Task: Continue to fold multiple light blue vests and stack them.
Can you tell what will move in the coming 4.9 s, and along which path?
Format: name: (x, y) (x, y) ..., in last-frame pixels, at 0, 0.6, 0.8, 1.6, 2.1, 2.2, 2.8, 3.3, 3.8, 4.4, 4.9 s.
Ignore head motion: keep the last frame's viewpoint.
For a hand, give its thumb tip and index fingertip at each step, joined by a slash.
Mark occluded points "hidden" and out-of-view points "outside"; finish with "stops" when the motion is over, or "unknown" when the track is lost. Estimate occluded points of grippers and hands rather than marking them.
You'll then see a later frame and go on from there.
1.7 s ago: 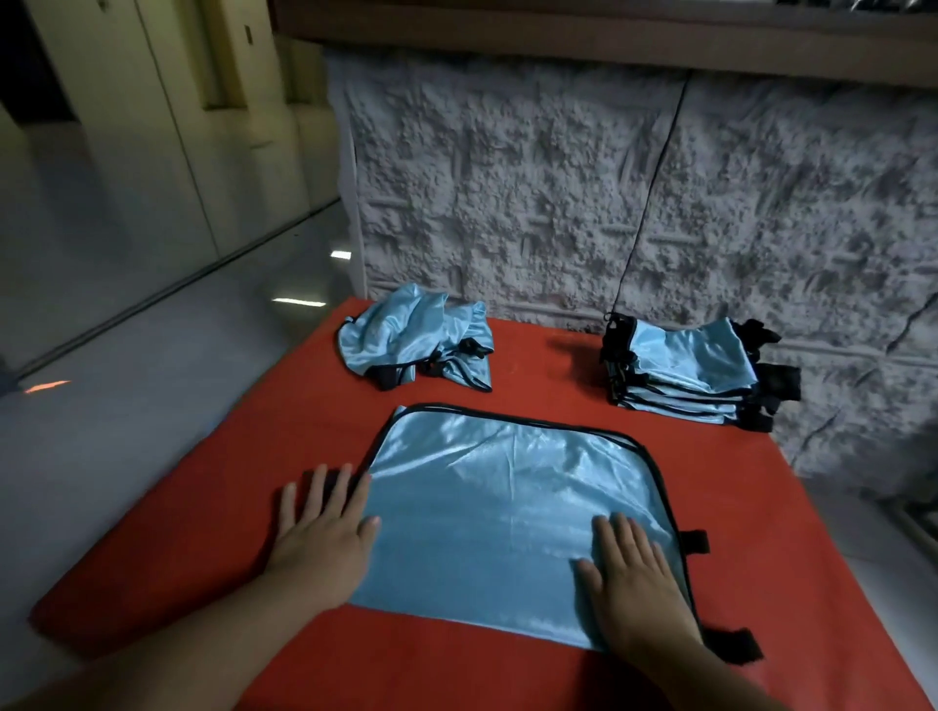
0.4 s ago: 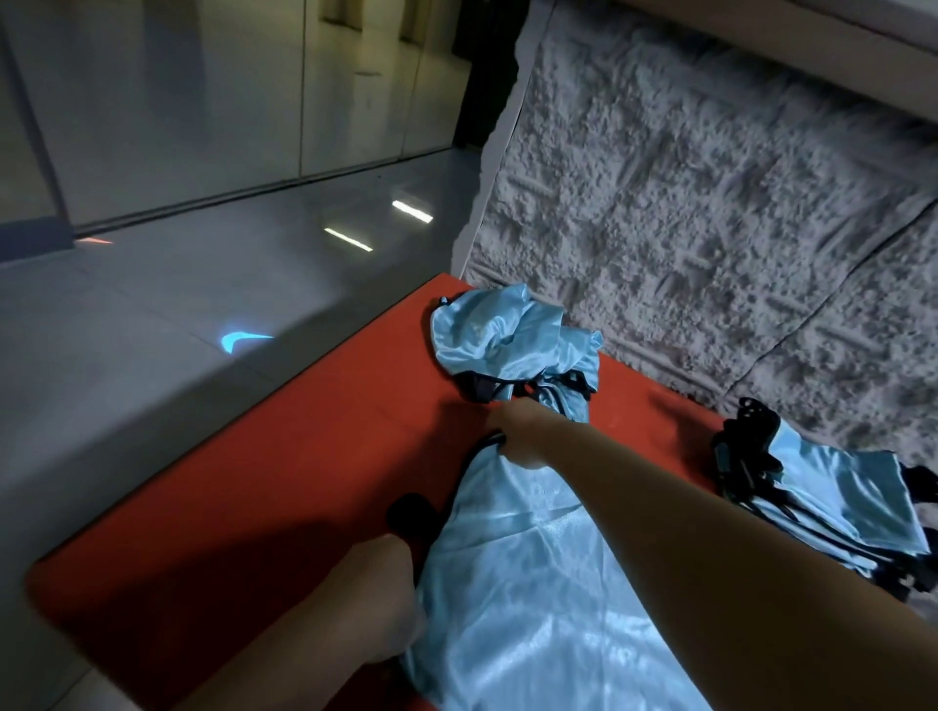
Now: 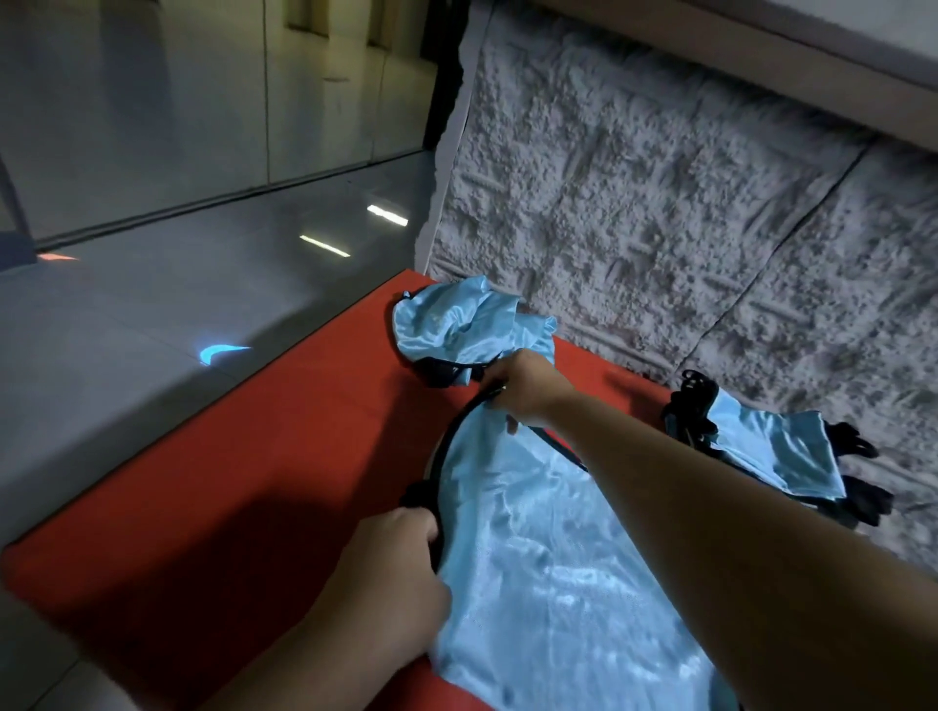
light blue vest with black trim: (557, 579) (619, 593) (617, 608) (634, 615) (645, 637) (645, 635) (653, 640) (651, 613) (651, 621) (634, 643) outside
left hand: (424, 579)/(420, 560) (679, 702)/(719, 668) (726, 701)/(729, 700) outside/(613, 647) (567, 674)/(536, 653) (565, 695)/(536, 691) (560, 693)/(576, 692) (555, 695)/(588, 681) outside/(580, 676) outside outside
right hand: (502, 406)/(483, 406) (684, 480)/(668, 470) (716, 523)/(693, 506) outside/(688, 670) outside outside outside outside outside outside outside

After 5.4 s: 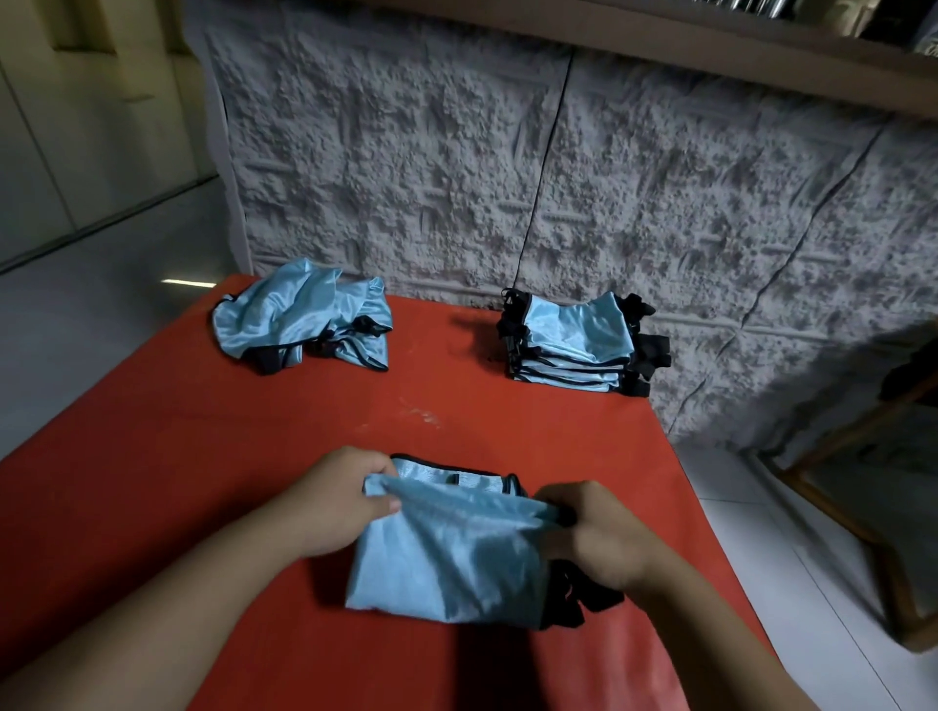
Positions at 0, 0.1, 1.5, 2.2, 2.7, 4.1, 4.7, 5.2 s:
light blue vest with black trim: (457, 550) (456, 543) (459, 593) (451, 563) (451, 541) (469, 540) (479, 534) (479, 534)
left hand: (397, 505)/(388, 506) (404, 499)/(394, 498) (384, 682)/(399, 663) (399, 555)/(394, 546) (411, 529)/(404, 522) (427, 464)/(416, 442) (433, 537)/(462, 499) (461, 534)/(457, 477)
right hand: (532, 541)/(548, 542) (530, 536)/(528, 530) (512, 555)/(521, 499) (467, 649)/(485, 607) (478, 609)/(484, 592) (546, 504)/(540, 460) (465, 542)/(450, 505) (486, 534)/(528, 487)

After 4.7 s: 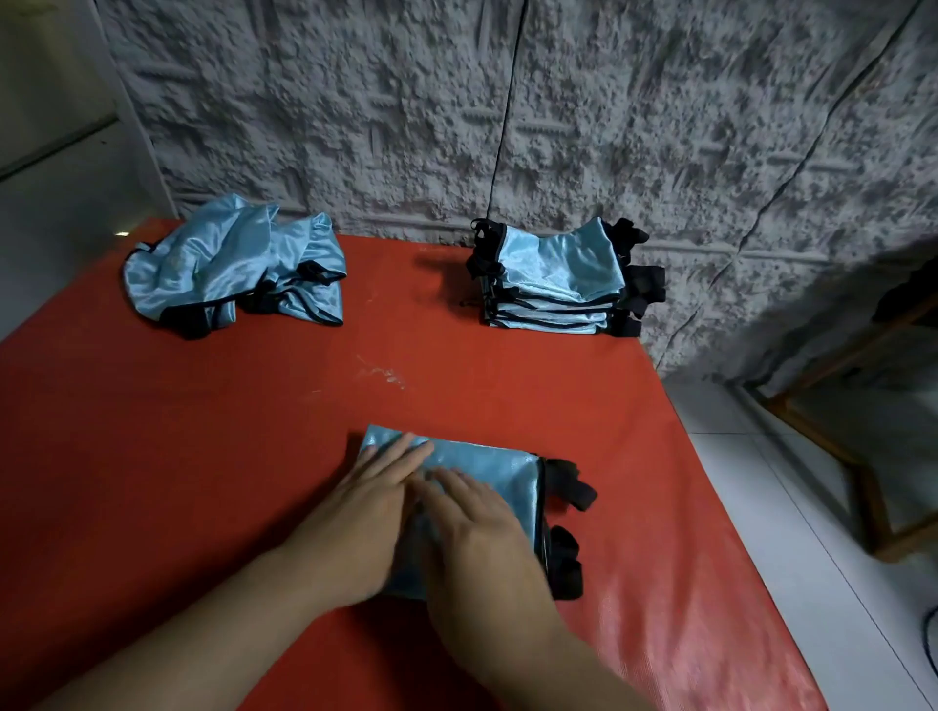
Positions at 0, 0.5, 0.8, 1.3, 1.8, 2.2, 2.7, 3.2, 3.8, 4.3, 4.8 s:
light blue vest with black trim: (462, 506) (462, 506) (462, 506) (444, 519) (446, 512) (449, 511) (454, 501) (498, 430) (563, 228) (558, 259) (550, 260)
left hand: (399, 516)/(432, 469) (428, 516)/(424, 446) (398, 488)/(385, 428) (380, 512)/(352, 517) (395, 493)/(379, 491) (389, 497)/(383, 491) (404, 482)/(421, 490) (434, 409)/(439, 405) (510, 205)/(525, 214) (504, 259)/(498, 252) (424, 236)/(425, 232)
right hand: (431, 529)/(412, 486) (459, 510)/(506, 451) (478, 508)/(505, 448) (498, 527)/(539, 538) (505, 525)/(508, 510) (498, 502)/(503, 490) (512, 494)/(510, 488) (553, 428)/(555, 418) (614, 229)/(610, 221) (595, 253)/(620, 250) (526, 268)/(533, 252)

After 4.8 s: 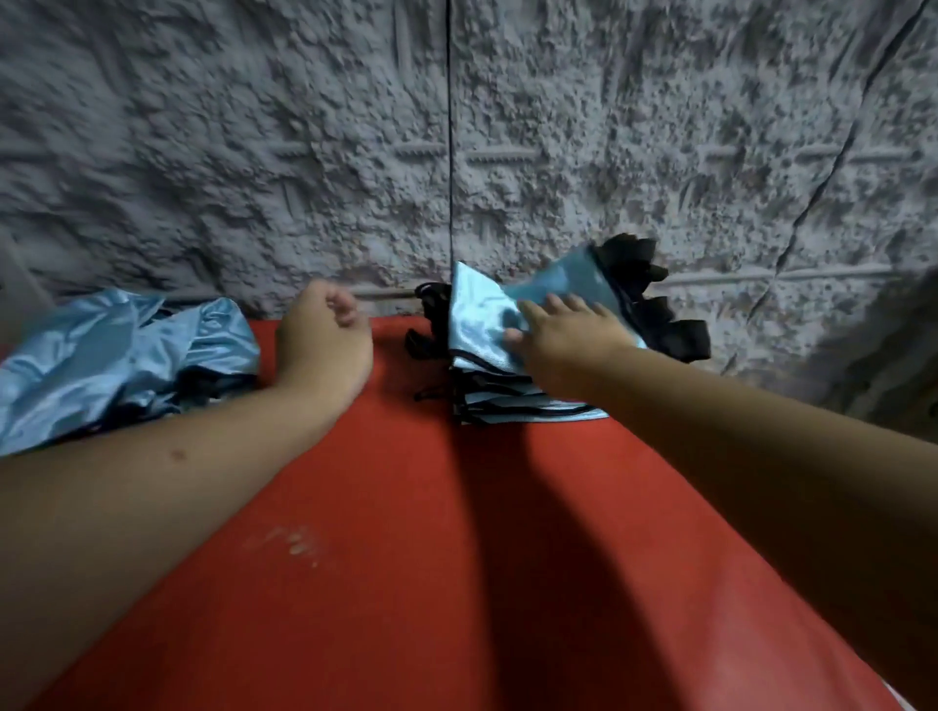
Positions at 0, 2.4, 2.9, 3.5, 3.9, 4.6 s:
light blue vest with black trim: (95, 364) outside outside (211, 684) outside (342, 642)
left hand: (352, 313)/(352, 306) outside outside outside outside/(249, 657) outside
right hand: (507, 337)/(516, 312) outside outside (444, 678)/outside (621, 550)/(557, 549) (714, 564)/(804, 496)

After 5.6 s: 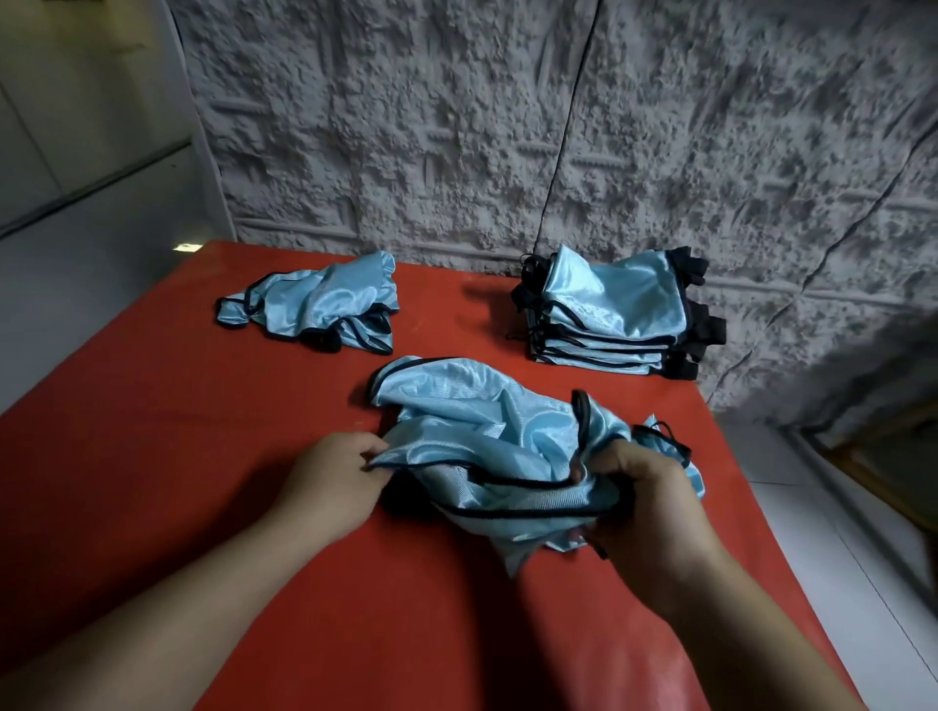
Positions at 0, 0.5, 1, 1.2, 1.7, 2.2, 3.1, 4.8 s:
light blue vest with black trim: (506, 454) (520, 455) (486, 503) (471, 555) hidden hidden hidden (399, 471)
left hand: (388, 469)/(393, 470) (389, 431)/(368, 431) (350, 353)/(359, 316) (267, 175)/(242, 196) unknown
right hand: (573, 466)/(561, 476) (643, 418)/(645, 424) (731, 354)/(696, 334) (889, 271)/(871, 222) unknown

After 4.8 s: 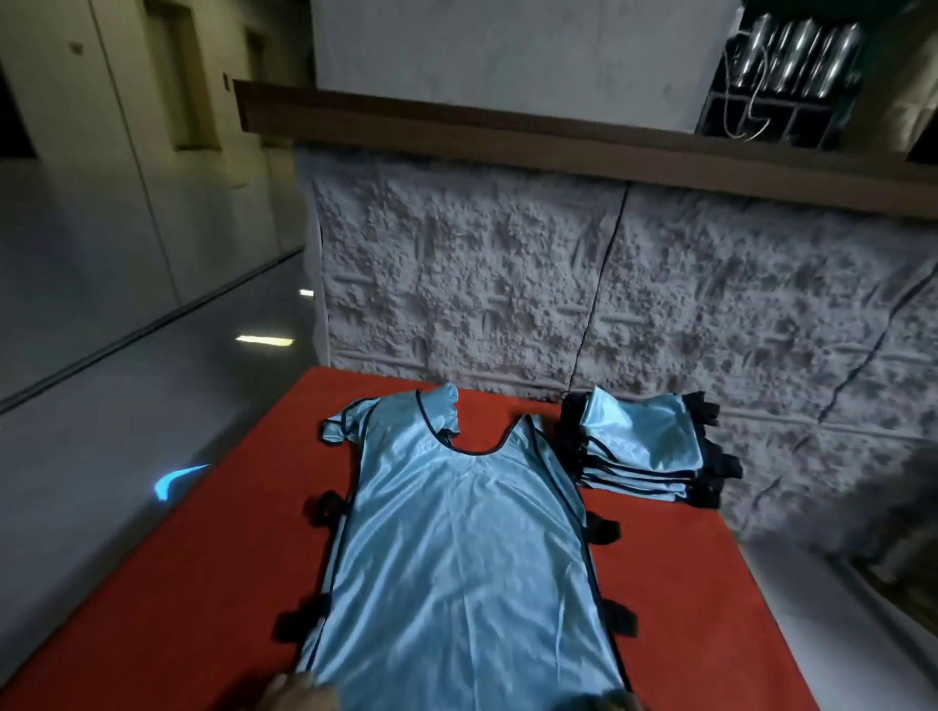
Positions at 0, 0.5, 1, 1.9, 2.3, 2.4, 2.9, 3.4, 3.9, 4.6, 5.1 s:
light blue vest with black trim: (466, 579) (456, 634) (464, 630) (473, 624) (464, 639) (463, 632) (452, 629) (437, 634) (433, 660) outside outside
left hand: outside/(343, 707) outside/(264, 706) outside outside outside outside outside outside outside/(233, 667) outside outside
right hand: (281, 687)/(282, 676) outside outside outside outside outside outside outside outside outside outside

